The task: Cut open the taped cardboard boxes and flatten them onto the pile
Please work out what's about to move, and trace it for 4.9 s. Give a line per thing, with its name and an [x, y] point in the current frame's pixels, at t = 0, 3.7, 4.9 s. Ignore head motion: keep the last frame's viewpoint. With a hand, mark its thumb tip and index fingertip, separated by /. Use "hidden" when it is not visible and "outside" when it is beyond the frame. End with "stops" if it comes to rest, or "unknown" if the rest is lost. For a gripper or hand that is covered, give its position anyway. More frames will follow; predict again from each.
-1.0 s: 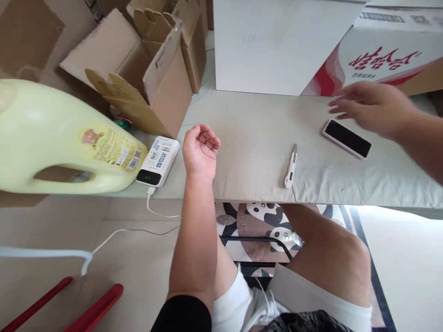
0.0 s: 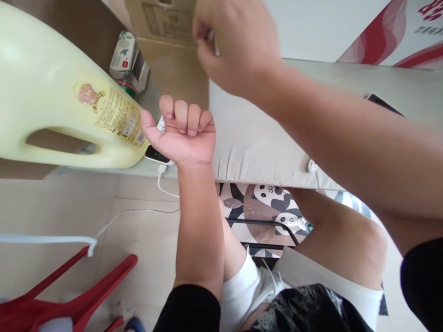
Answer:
small taped cardboard box: [166, 22] [254, 123] [266, 118]
white utility knife: [312, 166] [312, 166] outside
left hand: [124, 102]/[175, 113] [299, 109]/[296, 98] [325, 113]/[316, 110]
right hand: [210, 35]/[197, 36] [344, 163]/[336, 139] [422, 162]/outside

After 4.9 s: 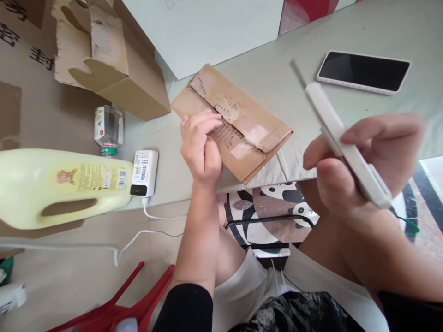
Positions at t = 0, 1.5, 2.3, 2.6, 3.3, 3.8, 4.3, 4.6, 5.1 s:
small taped cardboard box: [232, 122] [233, 120] [235, 121] [234, 123] [208, 121] [237, 112] [239, 111] [244, 103] [248, 106]
white utility knife: [344, 143] [309, 190] [355, 199] [311, 156] [282, 128] hidden hidden hidden hidden
left hand: [209, 138]/[223, 126] [219, 141]/[240, 128] [220, 145]/[233, 121] [218, 147]/[221, 128] [168, 142]/[182, 141] [177, 138]/[190, 130] [162, 140]/[194, 127] [162, 135]/[192, 125] [162, 134]/[191, 137]
right hand: [305, 164]/[328, 139] [290, 180]/[281, 181] [320, 190]/[307, 193] unknown

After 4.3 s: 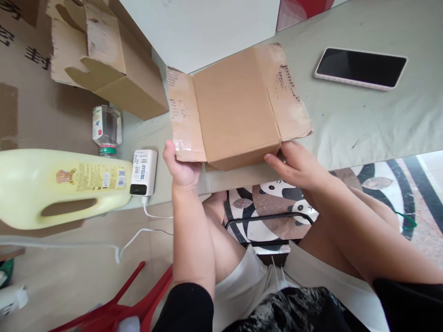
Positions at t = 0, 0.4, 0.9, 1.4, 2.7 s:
small taped cardboard box: [237, 109] [242, 101] [246, 103] [253, 119] [220, 124]
left hand: [160, 138]/[192, 125] [160, 133]/[191, 123] [161, 132]/[189, 135] [186, 126]/[193, 128] [157, 132]/[172, 122]
right hand: [267, 155]/[265, 152] [270, 144]/[288, 118] [319, 119]/[303, 108] [315, 124]/[305, 127] [287, 137]/[302, 114]

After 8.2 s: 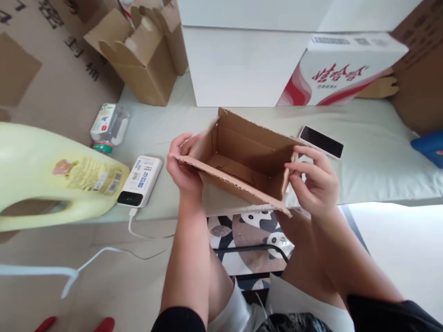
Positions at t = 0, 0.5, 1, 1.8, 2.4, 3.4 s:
small taped cardboard box: [239, 161] [257, 158] [257, 158] [254, 165] [255, 160] [268, 143]
left hand: [164, 147]/[187, 137] [238, 142]/[229, 139] [238, 147]/[236, 136] [224, 174]/[226, 154] [214, 166]/[227, 154] [241, 166]/[233, 165]
right hand: [292, 176]/[285, 170] [316, 179]/[307, 164] [306, 183]/[306, 157] [304, 179]/[292, 153] [314, 179]/[298, 161] [305, 190]/[289, 175]

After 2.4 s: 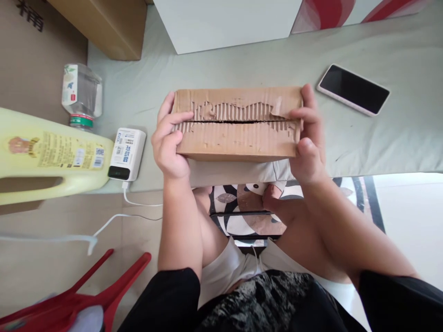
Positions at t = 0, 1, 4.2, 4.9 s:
small taped cardboard box: [238, 123] [263, 93] [240, 104] [240, 104]
white utility knife: hidden hidden [284, 127] [317, 138]
left hand: [175, 133]/[189, 116] [218, 131]/[214, 131] [153, 191]/[175, 196] [257, 161]/[262, 143]
right hand: [302, 143]/[287, 117] [288, 158]/[272, 139] [286, 133]/[284, 111] [314, 127]/[329, 119]

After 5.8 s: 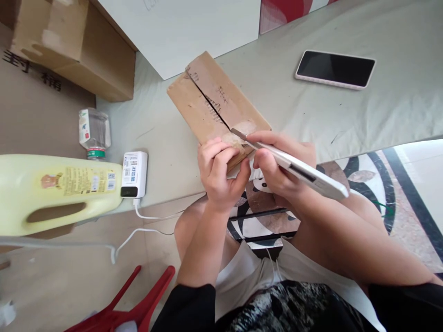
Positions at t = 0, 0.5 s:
white utility knife: [296, 168] [286, 169]

